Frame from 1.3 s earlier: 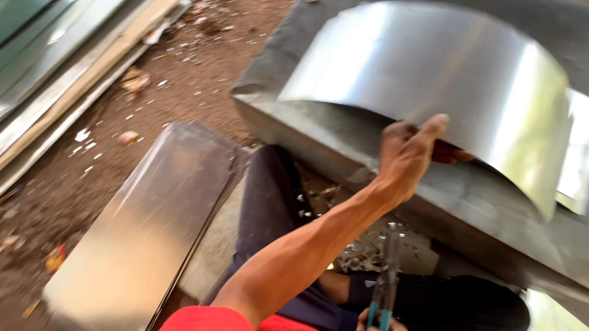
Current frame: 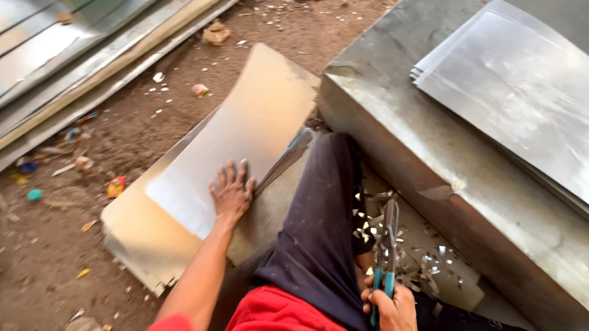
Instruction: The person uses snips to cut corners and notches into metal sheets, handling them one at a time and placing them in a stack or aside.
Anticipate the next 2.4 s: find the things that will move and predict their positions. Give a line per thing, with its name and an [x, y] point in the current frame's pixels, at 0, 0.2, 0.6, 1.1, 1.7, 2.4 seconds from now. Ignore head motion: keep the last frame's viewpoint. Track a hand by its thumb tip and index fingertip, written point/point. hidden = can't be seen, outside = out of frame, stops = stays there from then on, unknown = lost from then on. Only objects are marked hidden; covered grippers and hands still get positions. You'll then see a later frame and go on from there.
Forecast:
teal-handled tin snips: [387, 256] [391, 261] [394, 258] [398, 238] [396, 233] [399, 253]
curved notched metal sheet: [237, 143] [224, 136] stops
flat shiny metal sheet: [520, 92] [520, 92] [520, 92] [553, 80] [566, 50] [496, 130]
left hand: [255, 177]/[244, 156] [264, 158]/[256, 139] [415, 58]/[405, 63] [395, 61]/[392, 67] [421, 37]/[400, 58] [391, 183]/[395, 176]
right hand: [376, 292]/[368, 282] [380, 295]/[373, 286] [382, 294]/[375, 285] [388, 275]/[382, 266] [383, 270]/[376, 261] [386, 296]/[375, 275]

